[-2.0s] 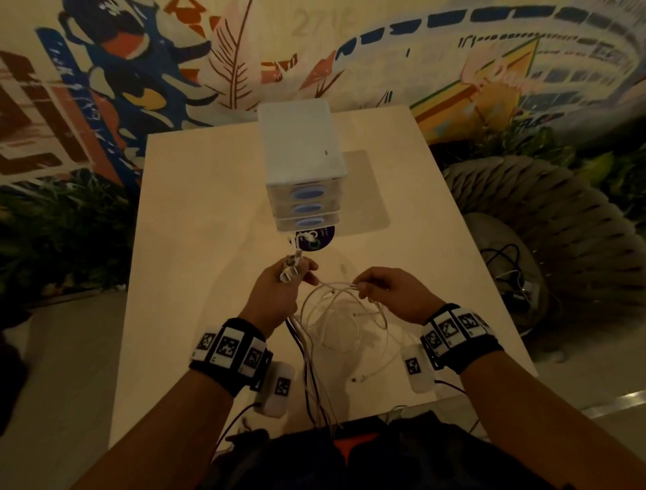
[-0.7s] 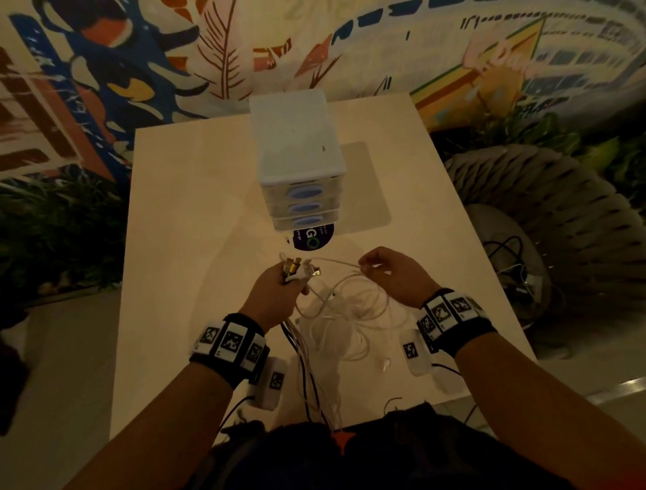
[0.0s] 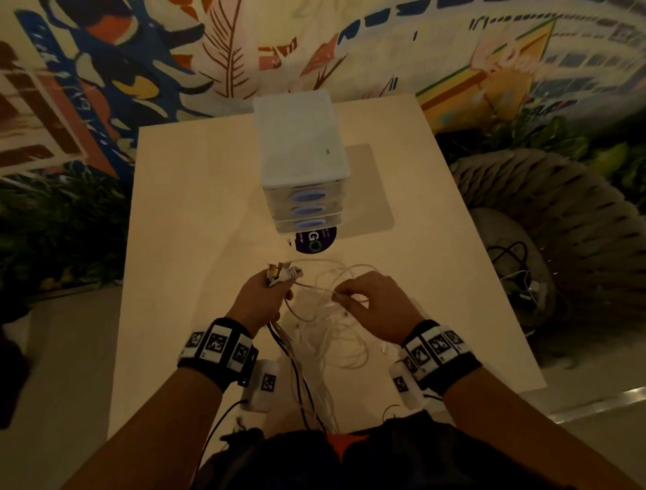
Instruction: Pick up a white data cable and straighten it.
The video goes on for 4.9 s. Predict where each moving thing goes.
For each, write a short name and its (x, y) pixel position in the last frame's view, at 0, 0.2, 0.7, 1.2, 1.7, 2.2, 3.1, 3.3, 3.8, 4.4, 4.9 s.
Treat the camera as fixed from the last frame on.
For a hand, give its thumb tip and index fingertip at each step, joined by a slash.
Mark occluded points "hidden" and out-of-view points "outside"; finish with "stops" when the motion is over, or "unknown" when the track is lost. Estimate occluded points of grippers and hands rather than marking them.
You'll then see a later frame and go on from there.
bundle of black and white cables: (278, 331) (273, 332) (298, 339) (279, 331) (267, 321) (301, 336) (251, 315) (247, 318) (243, 320) (278, 338) (283, 345)
white data cable: (328, 291) (333, 269) (340, 259) (386, 278) (398, 244) (389, 236) (296, 255) (305, 244) (374, 244) (282, 217) (343, 254)
left hand: (294, 270)/(291, 288) (286, 269)/(287, 290) (332, 275)/(333, 266) (305, 261)/(308, 272) (263, 254)/(275, 253) (358, 288)/(332, 278) (243, 221)/(243, 238) (241, 220)/(245, 245) (244, 236)/(234, 230) (315, 279)/(291, 283) (319, 270)/(330, 262)
right hand: (337, 293)/(334, 296) (355, 270)/(350, 273) (337, 242)/(344, 258) (400, 230)/(395, 249) (424, 244)/(437, 260) (384, 194)/(378, 241) (354, 257)/(343, 268) (384, 203)/(365, 215) (482, 266)/(476, 294) (341, 304)/(328, 268) (357, 252)/(359, 241)

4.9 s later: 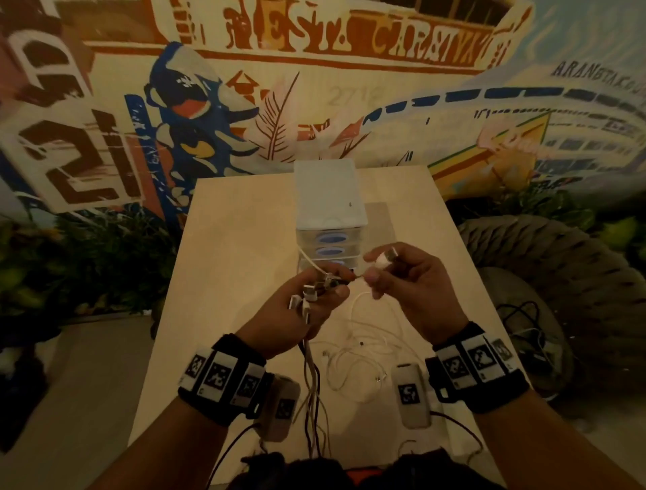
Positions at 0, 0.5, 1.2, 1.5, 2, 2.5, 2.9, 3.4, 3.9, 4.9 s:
bundle of black and white cables: (306, 346) (304, 330) (296, 316) (274, 307) (301, 319) (329, 331) (320, 303) (320, 321) (328, 343) (319, 349)
white data cable: (358, 275) (387, 285) (344, 291) (392, 276) (369, 322) (343, 373) hidden hidden hidden hidden
left hand: (339, 287)/(348, 283) (322, 257)/(340, 272) (292, 229)/(299, 258) (254, 216)/(268, 243) unknown
right hand: (369, 271)/(371, 264) (400, 231)/(386, 214) (340, 295)/(347, 313) (423, 282)/(442, 293) unknown

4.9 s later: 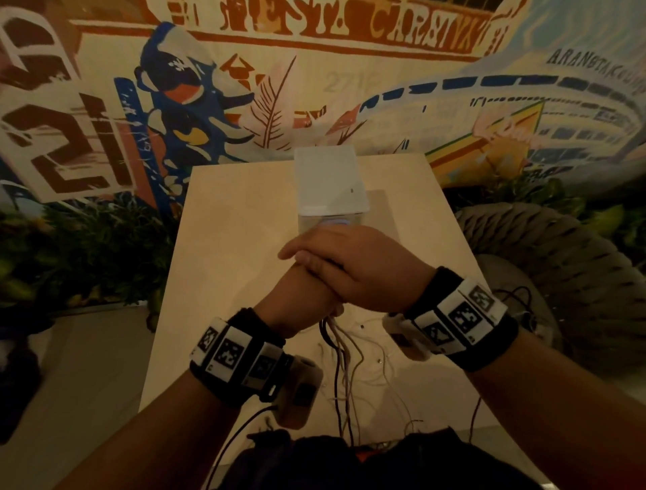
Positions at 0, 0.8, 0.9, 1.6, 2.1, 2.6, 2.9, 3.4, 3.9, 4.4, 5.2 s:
bundle of black and white cables: (331, 328) (314, 306) (307, 307) (305, 335) (294, 343) (289, 338) (287, 342) (299, 340) (330, 325) (289, 294) (340, 306)
white data cable: (358, 348) (358, 348) (358, 348) (358, 348) (358, 348) (358, 348) (342, 333) (392, 294) (372, 279) (381, 260) (380, 322)
left hand: (345, 284)/(359, 280) (319, 243)/(295, 244) (304, 241)/(279, 240) (311, 275)/(284, 268) (306, 290)/(281, 285) (301, 289)/(278, 287) (300, 292)/(279, 290) (316, 287)/(294, 289) (354, 253)/(344, 277) (267, 219)/(268, 236) (346, 228)/(348, 254)
right hand: (299, 252)/(280, 249) (348, 382)/(380, 395) (362, 394)/(394, 411) (397, 447)/(389, 417) (382, 322)/(383, 316) (342, 326)/(353, 326) (332, 356)/(347, 354) (397, 264)/(385, 275) (352, 283)/(352, 289) (396, 288)/(394, 307) (413, 396)/(416, 401)

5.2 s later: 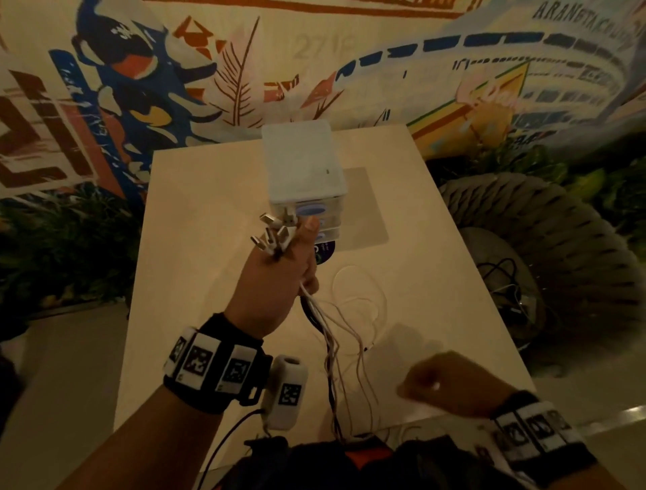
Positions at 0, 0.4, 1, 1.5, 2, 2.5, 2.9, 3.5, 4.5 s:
bundle of black and white cables: (313, 311) (316, 316) (295, 333) (300, 349) (283, 355) (280, 348) (275, 351) (277, 349) (240, 382)
thin white data cable: (359, 301) (359, 301) (359, 301) (359, 301) (367, 294) (365, 310) (367, 306) (411, 322) (365, 317)
left hand: (315, 221)/(318, 252) (323, 219)/(313, 272) (269, 229)/(276, 262) (288, 245)/(288, 275) (278, 259)/(275, 286) (274, 256)/(268, 281) (271, 258)/(266, 283) (279, 256)/(269, 284) (232, 290)/(221, 321)
right hand: (399, 393)/(403, 393) (288, 323)/(291, 336) (357, 412)/(386, 425) (390, 349)/(382, 332) (354, 311)/(353, 310) (337, 376)/(329, 360) (385, 344)/(376, 333) (405, 281)/(406, 280) (292, 343)/(296, 337)

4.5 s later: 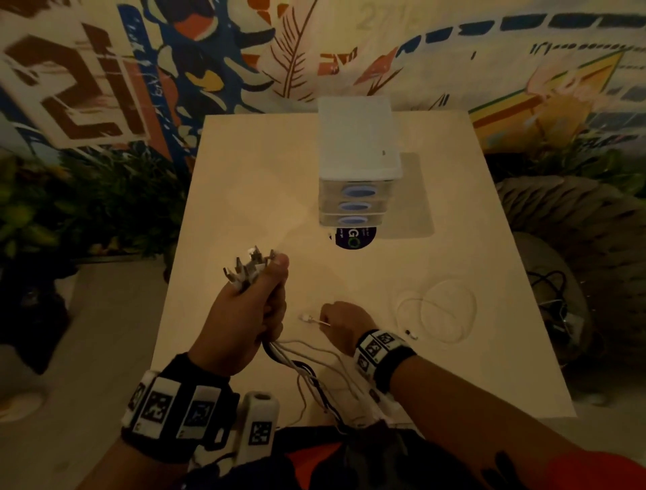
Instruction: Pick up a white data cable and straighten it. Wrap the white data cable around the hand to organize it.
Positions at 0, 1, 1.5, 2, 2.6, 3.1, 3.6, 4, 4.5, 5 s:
bundle of black and white cables: (281, 354) (361, 291) (348, 285) (423, 306) (347, 255) (402, 200) (340, 254) (335, 212) (341, 244) (366, 245)
thin white data cable: (434, 311) (494, 321) (480, 349) (495, 344) hidden hidden hidden hidden hidden hidden
left hand: (282, 262)/(268, 291) (349, 183)/(362, 218) (327, 170)/(343, 198) (454, 196)/(452, 238) (291, 93)/(310, 130) outside/(235, 46) (281, 119)/(292, 154) (358, 69)/(360, 121) (323, 199)/(337, 215) (349, 254)/(337, 241)
right hand: (321, 323)/(326, 318) (467, 309)/(478, 335) unknown

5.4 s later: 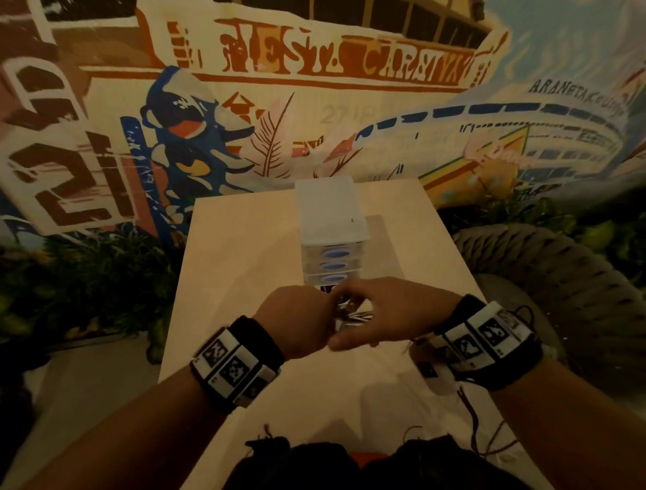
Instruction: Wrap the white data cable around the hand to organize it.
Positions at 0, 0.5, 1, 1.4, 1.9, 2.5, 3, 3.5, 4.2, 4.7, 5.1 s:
bundle of black and white cables: (349, 315) (328, 322) (341, 318) (332, 316) (324, 294) (309, 307) (343, 322) (345, 322) (333, 321) (338, 318) (338, 324)
left hand: (335, 320)/(321, 322) (322, 324)/(311, 323) (332, 318)/(321, 318) (324, 318)/(326, 303) (368, 306)/(376, 266) (303, 234)/(301, 261) (354, 352)/(346, 327) (331, 324)/(333, 324) (335, 319)/(335, 306) (340, 327)/(342, 303) (329, 325)/(318, 328)
right hand: (331, 344)/(329, 304) (325, 334)/(344, 344) (343, 342)/(344, 341) (327, 327)/(334, 331) (322, 324)/(340, 334) (351, 320)/(359, 333) (351, 321)/(357, 335) (334, 338)/(351, 334) (327, 341)/(341, 344) (329, 341)/(336, 346) (331, 343)/(332, 344)

